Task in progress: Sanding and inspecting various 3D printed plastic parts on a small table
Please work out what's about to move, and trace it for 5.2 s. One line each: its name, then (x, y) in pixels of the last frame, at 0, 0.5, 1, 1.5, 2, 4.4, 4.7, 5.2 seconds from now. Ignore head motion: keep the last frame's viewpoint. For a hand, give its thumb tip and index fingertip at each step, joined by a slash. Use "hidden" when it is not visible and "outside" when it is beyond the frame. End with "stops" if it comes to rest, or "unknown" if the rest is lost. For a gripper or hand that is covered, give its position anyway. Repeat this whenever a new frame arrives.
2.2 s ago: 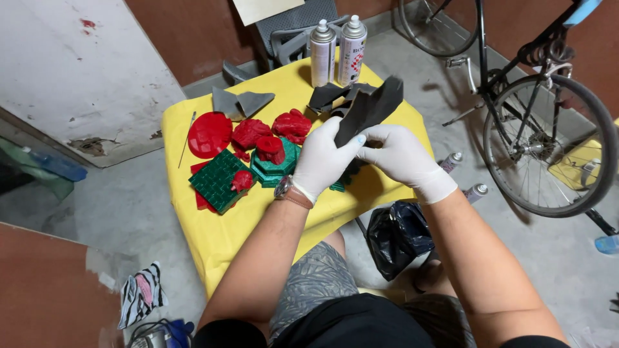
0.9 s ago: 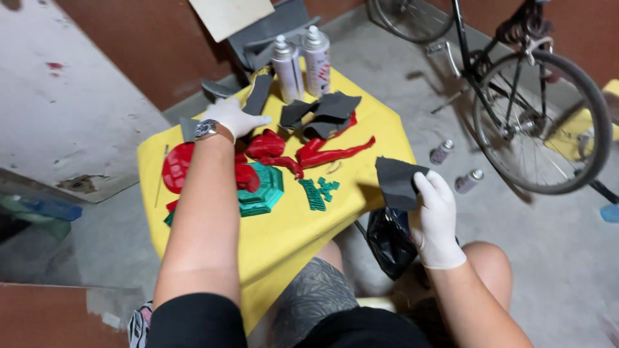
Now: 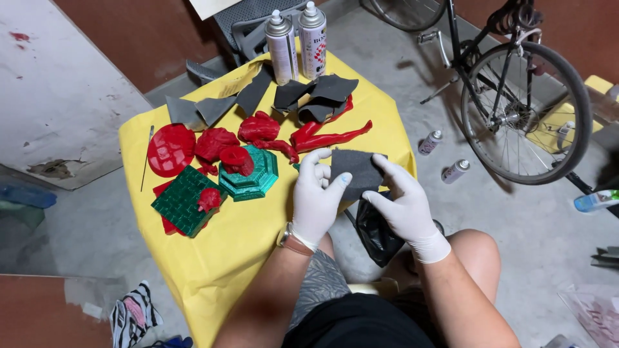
small dark sandpaper piece: (357, 172) (360, 171) (358, 178) (355, 190) (363, 196) (317, 206) (328, 211) (395, 217)
left hand: (347, 175)/(330, 152) (348, 193)/(352, 164) (346, 188)/(346, 177) (347, 183)/(353, 182) (356, 195)/(360, 193) (302, 202)/(304, 201) (313, 207)/(313, 209) (315, 226)/(310, 211)
right hand: (360, 195)/(374, 154) (364, 193)/(371, 165) (367, 184)/(368, 165) (362, 187)/(361, 176) (369, 199)/(365, 190) (435, 200)/(446, 173) (386, 246)/(384, 223) (393, 218)/(393, 195)

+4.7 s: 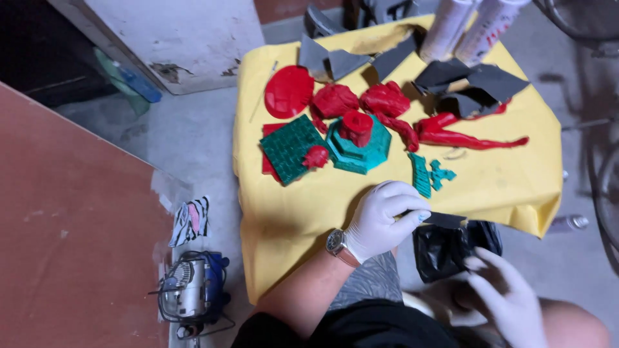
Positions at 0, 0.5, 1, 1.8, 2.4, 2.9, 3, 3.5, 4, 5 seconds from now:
small dark sandpaper piece: (444, 220) (501, 253) (505, 248) (507, 246) (505, 245) (503, 245) (509, 246) (440, 245) (462, 259) (548, 315)
small red figurine head: (315, 157) (315, 157) (319, 151) (365, 144) (395, 140) stops
green square textured base: (293, 149) (293, 149) (293, 149) (293, 149) (306, 149) (257, 137) (275, 153) (309, 166) (311, 157) (313, 149)
left hand: (427, 209)/(427, 211) (426, 231)/(427, 213) (322, 164)/(319, 138) (399, 149)/(408, 141) (307, 186)/(296, 116) (238, 151)/(265, 121) (281, 175)/(281, 147) (308, 190)/(308, 154) (315, 182)/(304, 136) (321, 167)/(304, 139)
right hand: (472, 278)/(478, 252) (499, 254)/(508, 229) (501, 257)/(502, 246) (495, 254)/(503, 251) (500, 247)/(509, 246) (491, 257)/(494, 248) (502, 250)/(511, 247) (438, 251)/(432, 246) unknown

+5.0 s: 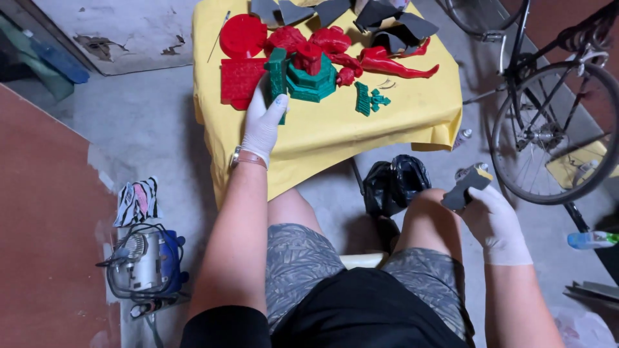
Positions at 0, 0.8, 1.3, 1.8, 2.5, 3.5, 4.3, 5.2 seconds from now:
small dark sandpaper piece: (466, 189) (385, 186) (388, 194) (372, 194) (376, 197) (375, 196) (371, 110) (390, 140)
green square textured base: (278, 81) (273, 85) (272, 76) (263, 73) (253, 67) stops
red cylindrical figurine part: (308, 57) (308, 57) (308, 57) (308, 57) (311, 51) (322, 68) stops
green octagonal stepped base: (311, 78) (311, 78) (311, 78) (311, 78) (311, 78) (319, 70) (327, 85) (352, 126)
left hand: (286, 94)/(268, 73) (280, 96)/(264, 75) (285, 94)/(263, 68) (272, 99)/(249, 57) (324, 62)/(310, 32) (329, 78)/(300, 50) (337, 105)/(305, 70) (366, 151)/(339, 127)
right hand: (467, 186)/(466, 187) (388, 185)/(386, 181) (385, 186)/(386, 181) (376, 191)/(370, 184) (378, 194)/(372, 189) (374, 194)/(370, 189) (376, 103)/(371, 98) (391, 135)/(388, 129)

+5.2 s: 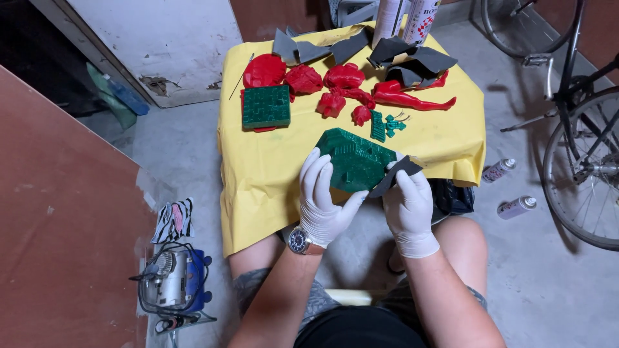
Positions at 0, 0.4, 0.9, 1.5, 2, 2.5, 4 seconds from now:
small dark sandpaper piece: (395, 176) (396, 178) (397, 173) (390, 205) (368, 207) (357, 211) hidden
green octagonal stepped base: (354, 161) (357, 163) (354, 189) (350, 231) (347, 218) stops
left hand: (366, 187)/(332, 165) (369, 192)/(335, 168) (345, 188)/(328, 166) (339, 236)/(327, 208) (347, 227)/(337, 207) (350, 235)/(341, 213) (351, 232)/(337, 216)
right hand: (396, 171)/(391, 165) (402, 174)/(398, 167) (396, 180)/(391, 167) (387, 202)/(390, 200) (370, 210)/(363, 201) (362, 217)/(352, 209) (358, 217)/(349, 210)

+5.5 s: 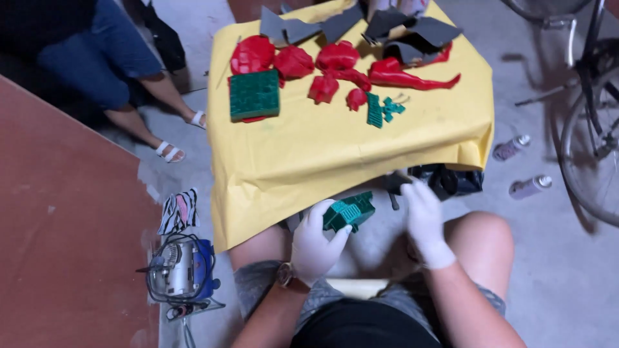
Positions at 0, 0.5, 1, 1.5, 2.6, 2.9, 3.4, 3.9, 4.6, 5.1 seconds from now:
small dark sandpaper piece: (398, 181) (393, 111) (412, 178) (377, 206) (362, 210) (361, 212) (410, 191) (404, 193) (399, 194) (377, 201)
green octagonal stepped base: (348, 212) (321, 132) (356, 208) (360, 220) (354, 219) (355, 225) (366, 227) (363, 218) (349, 218) (357, 224)
left hand: (347, 225)/(330, 199) (323, 159)/(300, 135) (353, 226)/(340, 198) (360, 235)/(348, 217) (357, 231)/(344, 219) (357, 233)/(345, 221) (359, 245)/(346, 225) (348, 251)/(348, 236) (341, 235)/(326, 211) (355, 236)/(343, 209)
right hand: (392, 182)/(399, 173) (400, 121)/(394, 101) (423, 182)/(425, 166) (378, 211)/(371, 201) (362, 211)/(359, 205) (363, 212)/(359, 207) (417, 190)/(421, 187) (403, 192)/(403, 188) (410, 205)/(402, 192) (381, 208)/(373, 197)

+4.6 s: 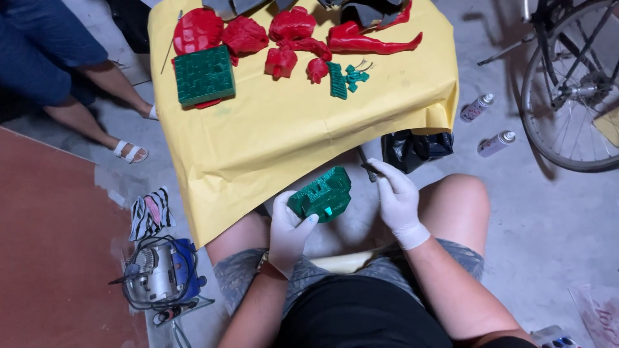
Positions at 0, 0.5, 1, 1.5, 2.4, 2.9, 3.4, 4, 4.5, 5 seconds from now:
small dark sandpaper piece: (368, 164) (347, 175) (347, 176) (344, 172) (344, 177) (346, 170) (347, 176) stops
left hand: (315, 214)/(297, 191) (329, 213)/(314, 188) (327, 215)/(314, 190) (325, 214)/(312, 188) (321, 210)/(306, 186) (320, 208)/(305, 185) (317, 209)/(304, 187) (318, 210)/(304, 186) stops
right hand: (379, 175)/(371, 163) (352, 181)/(343, 171) (352, 180)/(344, 169) (352, 179)/(343, 168) (352, 181)/(343, 172) (356, 178)/(348, 169) (354, 180)/(344, 171) stops

